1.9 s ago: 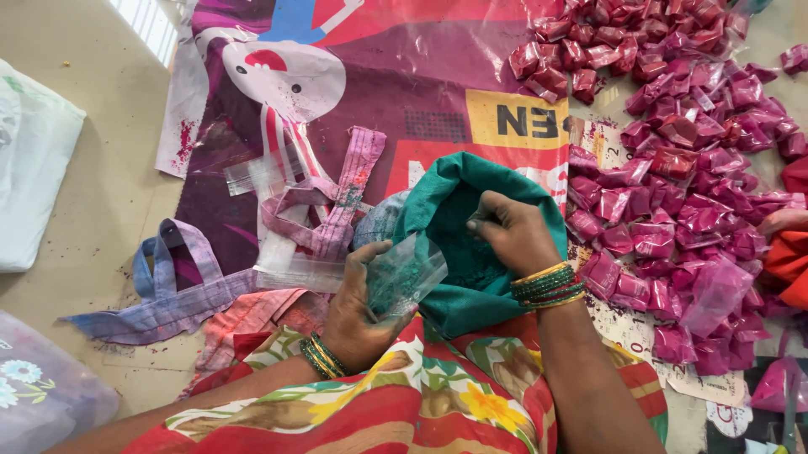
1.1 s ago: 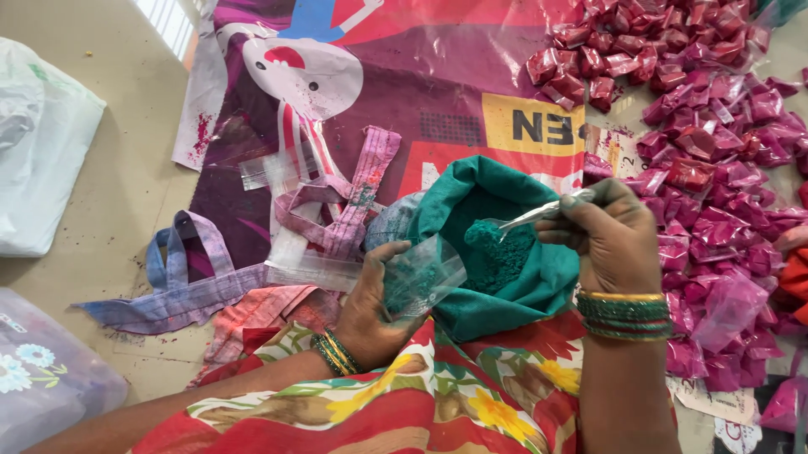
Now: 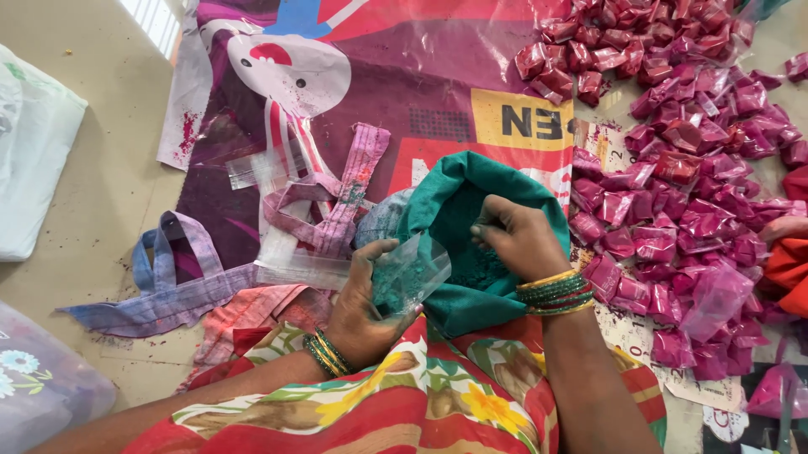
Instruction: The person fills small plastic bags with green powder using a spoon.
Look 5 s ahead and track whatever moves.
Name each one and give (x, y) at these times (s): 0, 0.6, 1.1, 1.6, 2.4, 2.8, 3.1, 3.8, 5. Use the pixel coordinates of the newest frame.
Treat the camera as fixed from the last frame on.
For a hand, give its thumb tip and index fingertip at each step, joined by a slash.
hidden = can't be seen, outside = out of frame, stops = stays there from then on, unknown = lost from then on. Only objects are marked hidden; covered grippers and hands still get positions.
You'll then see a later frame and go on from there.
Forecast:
metal spoon: (481, 235) (512, 217) (441, 286) (521, 230) hidden hidden hidden hidden (504, 224)
small clear plastic bag: (408, 275) (406, 277) (401, 275) (402, 272) (431, 263) (420, 270) (419, 262) (441, 281) (408, 240)
left hand: (419, 310)/(392, 243) (420, 312)/(395, 244) (417, 307)/(391, 243) (416, 306)/(389, 241) (422, 320)/(424, 262) (404, 294)/(423, 278) (406, 291)/(420, 288) (408, 311)/(431, 272) (369, 235)/(383, 235)
right hand: (476, 229)/(484, 228) (549, 195)/(556, 196) (465, 292)/(462, 289) (524, 221)/(527, 204) (464, 286)/(469, 275) (455, 309)/(433, 289) (460, 292)/(448, 274) (490, 277)/(473, 273) (513, 218)/(517, 216)

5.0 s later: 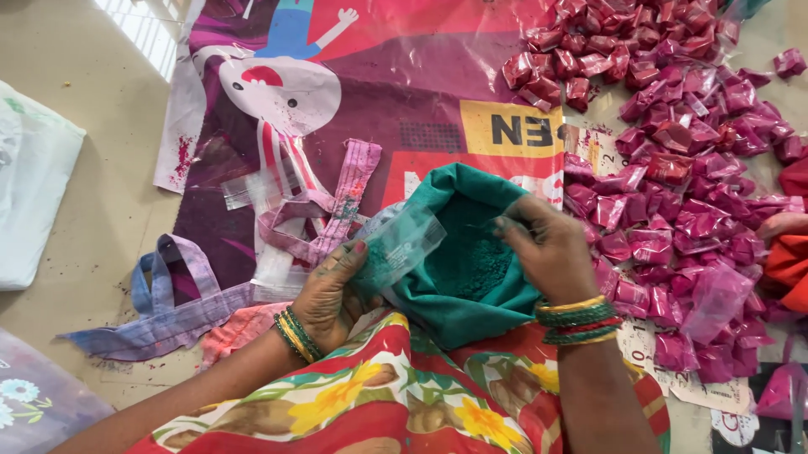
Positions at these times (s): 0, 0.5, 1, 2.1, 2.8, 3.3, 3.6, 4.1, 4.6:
metal spoon: (495, 230) (483, 237) (510, 219) (491, 246) (476, 237) (462, 228) stops
small clear plastic bag: (396, 250) (398, 251) (400, 261) (392, 251) (444, 222) outside outside hidden hidden
small clear plastic bag: (255, 188) (255, 188) (255, 188) (255, 188) (255, 188) (255, 188) (252, 189) (239, 195) (422, 216)
left hand: (360, 246)/(375, 245) (365, 248)/(377, 251) (357, 246)/(382, 258) (351, 239)/(377, 245) (364, 229)/(369, 224) (267, 219)/(267, 215) (251, 224)/(246, 215) (239, 209)/(215, 191) (361, 220)/(362, 220)
right hand: (502, 223)/(506, 221) (489, 225)/(494, 230) (559, 196)/(562, 200) (518, 222)/(520, 218) (476, 205)/(471, 198) outside (451, 113)/(446, 103) (476, 229)/(469, 217) (452, 206)/(442, 168)

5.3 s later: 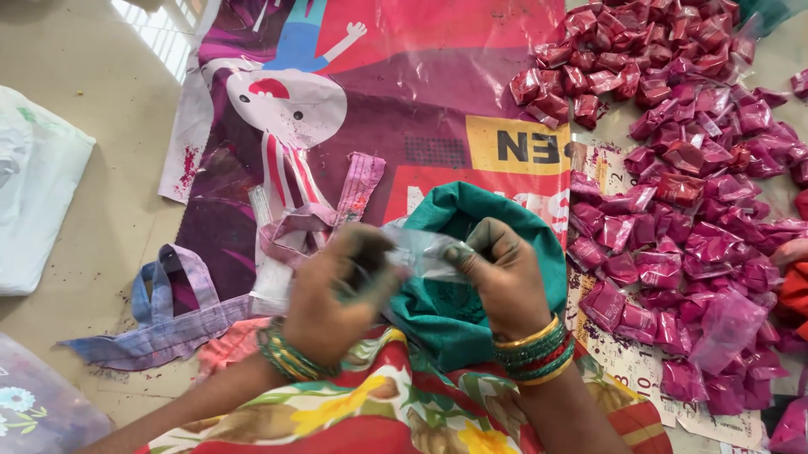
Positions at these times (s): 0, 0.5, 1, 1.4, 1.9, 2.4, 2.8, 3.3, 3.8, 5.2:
small clear plastic bag: (422, 253) (416, 257) (402, 267) (380, 279) (409, 326) (409, 311) (409, 316) (379, 300) (389, 299) (382, 305)
left hand: (396, 268)/(377, 241) (430, 322)/(422, 287) (389, 292)/(384, 289) (401, 306)/(397, 296) (426, 360)/(427, 270) (412, 346)/(408, 275) (413, 353)/(409, 279) (389, 333)/(380, 273) (395, 340)/(389, 276) (411, 339)/(397, 277)
right hand: (450, 249)/(472, 258) (421, 294)/(433, 305) (447, 280)/(461, 279) (434, 312)/(417, 291) (458, 334)/(430, 337) (491, 237)/(489, 231) (469, 230)/(479, 231) (480, 241)/(487, 234) (476, 244)/(480, 245) (573, 248)/(581, 255)

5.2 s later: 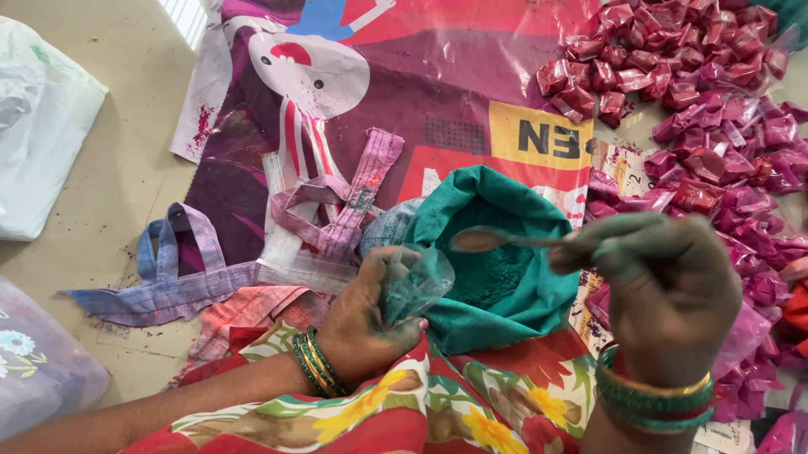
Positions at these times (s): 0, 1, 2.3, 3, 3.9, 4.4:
metal spoon: (518, 241) (506, 240) (499, 236) (496, 251) (505, 242) (439, 313)
small clear plastic bag: (414, 285) (416, 284) (416, 288) (409, 291) (427, 296) (416, 299)
left hand: (422, 325)/(415, 260) (424, 323)/(413, 256) (424, 327)/(420, 249) (427, 338)/(407, 251) (435, 339)/(426, 248) (428, 332)/(411, 244)
right hand: (612, 245)/(622, 253) (534, 222)/(536, 222) (594, 257)/(605, 254) (497, 242)/(504, 242) (553, 220)/(555, 219) (493, 351)/(485, 338)

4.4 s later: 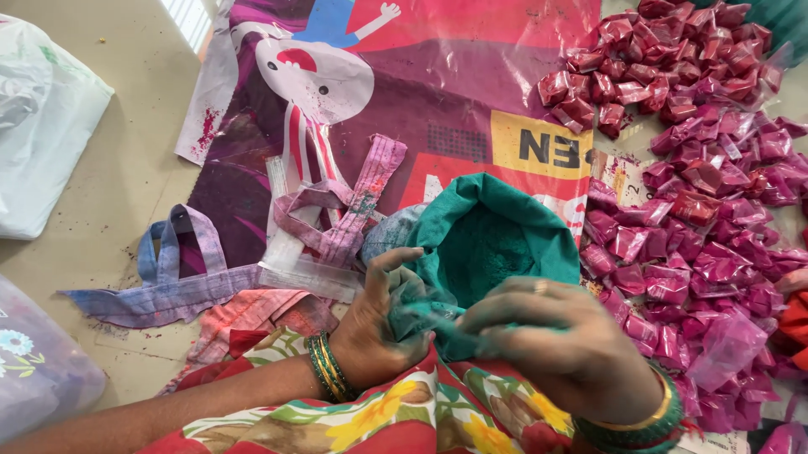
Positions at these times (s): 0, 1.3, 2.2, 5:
small clear plastic bag: (419, 306) (448, 283) (422, 290) (397, 282)
left hand: (431, 340)/(416, 252) (424, 330)/(434, 301) (373, 268)/(391, 284) (411, 334)/(403, 280)
right hand: (497, 359)/(490, 346) (493, 298)/(481, 284) (467, 309)/(441, 296) outside

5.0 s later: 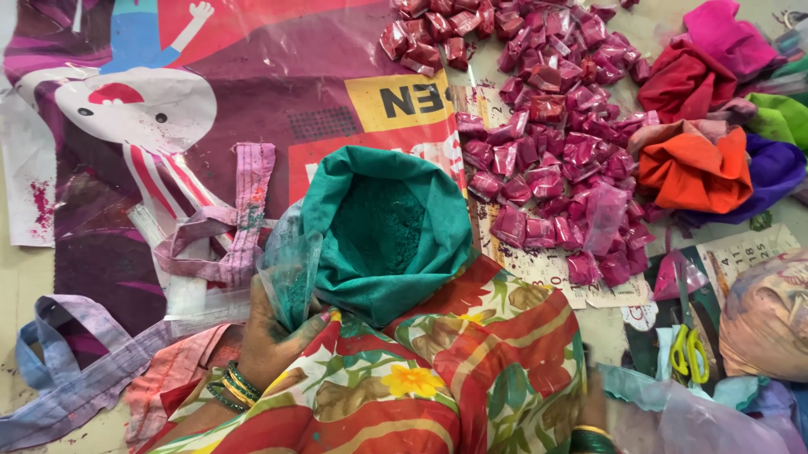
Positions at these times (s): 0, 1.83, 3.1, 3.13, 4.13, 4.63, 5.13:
metal spoon: hidden hidden (353, 201) (351, 203) (394, 158) (356, 179) (381, 155)
small clear plastic bag: (290, 277) (321, 230) (299, 249) (299, 250) (316, 248) (327, 234) (298, 227)
left hand: (324, 319)/(295, 273) (330, 260)/(290, 205) (322, 281)/(280, 240) (322, 282)/(280, 240) (326, 290)/(291, 240) (328, 293)/(306, 226) (324, 269)/(273, 216)
right hand: (601, 408)/(607, 407) (574, 321)/(575, 305) (351, 205)/(361, 199) (350, 209)/(361, 202) (423, 130)/(429, 127) (390, 148)/(396, 142) (415, 149)/(419, 141)

